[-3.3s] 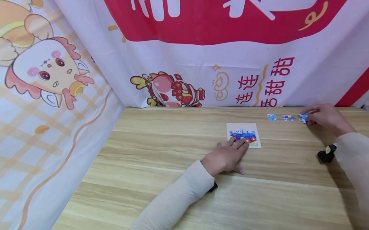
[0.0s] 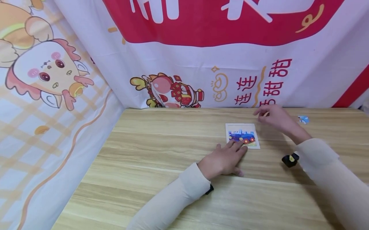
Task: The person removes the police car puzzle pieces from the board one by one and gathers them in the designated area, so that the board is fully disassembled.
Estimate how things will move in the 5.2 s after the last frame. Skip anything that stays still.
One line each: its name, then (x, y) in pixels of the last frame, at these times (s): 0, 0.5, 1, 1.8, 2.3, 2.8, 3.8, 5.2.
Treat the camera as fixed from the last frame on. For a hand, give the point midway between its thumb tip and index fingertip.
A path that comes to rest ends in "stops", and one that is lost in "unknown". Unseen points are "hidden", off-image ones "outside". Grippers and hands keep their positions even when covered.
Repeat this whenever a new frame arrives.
right hand: (252, 117) (237, 124) (232, 129) (232, 133) (231, 133) (231, 133) (229, 131) (231, 127)

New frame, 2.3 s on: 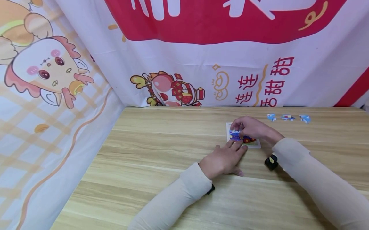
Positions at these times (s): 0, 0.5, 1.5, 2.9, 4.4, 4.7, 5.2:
dark blue edge puzzle piece: (235, 134) (234, 134) (234, 133) (236, 131) (274, 125) stops
right hand: (232, 132) (232, 132) (230, 130) (232, 126) (269, 121) stops

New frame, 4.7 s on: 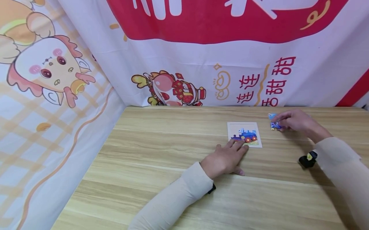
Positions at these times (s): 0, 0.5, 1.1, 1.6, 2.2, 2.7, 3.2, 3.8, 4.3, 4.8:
right hand: (272, 121) (271, 123) (272, 123) (272, 124) (272, 125) (269, 121) (252, 123) (242, 127) (239, 127) (238, 127)

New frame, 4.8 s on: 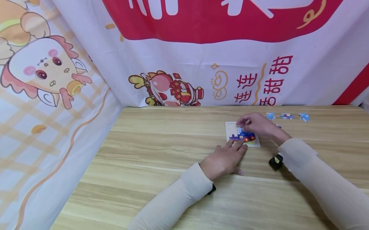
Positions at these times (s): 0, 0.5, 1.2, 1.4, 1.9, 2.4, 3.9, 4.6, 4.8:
blue and white center puzzle piece: (242, 132) (242, 132) (241, 131) (241, 131) (241, 131) (241, 131) (240, 131) (247, 128) (252, 126)
right hand: (236, 126) (236, 127) (237, 127) (236, 127) (236, 128) (237, 128) (236, 128) (242, 124) (247, 122)

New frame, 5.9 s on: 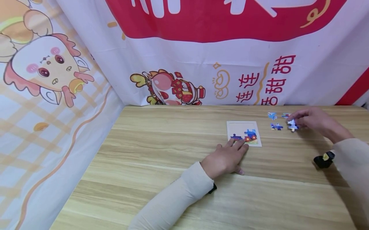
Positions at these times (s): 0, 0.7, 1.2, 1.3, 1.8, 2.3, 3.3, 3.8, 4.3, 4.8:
right hand: (289, 120) (288, 122) (288, 122) (288, 123) (288, 123) (274, 120) (247, 128) stops

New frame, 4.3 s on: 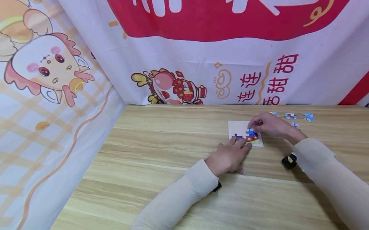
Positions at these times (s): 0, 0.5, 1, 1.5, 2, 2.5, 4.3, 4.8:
bright blue edge puzzle piece: (252, 132) (252, 133) (252, 133) (252, 133) (262, 129) (292, 126) (313, 128) (313, 128)
right hand: (247, 129) (247, 129) (247, 128) (249, 128) (258, 124) (288, 120) (312, 123) unknown

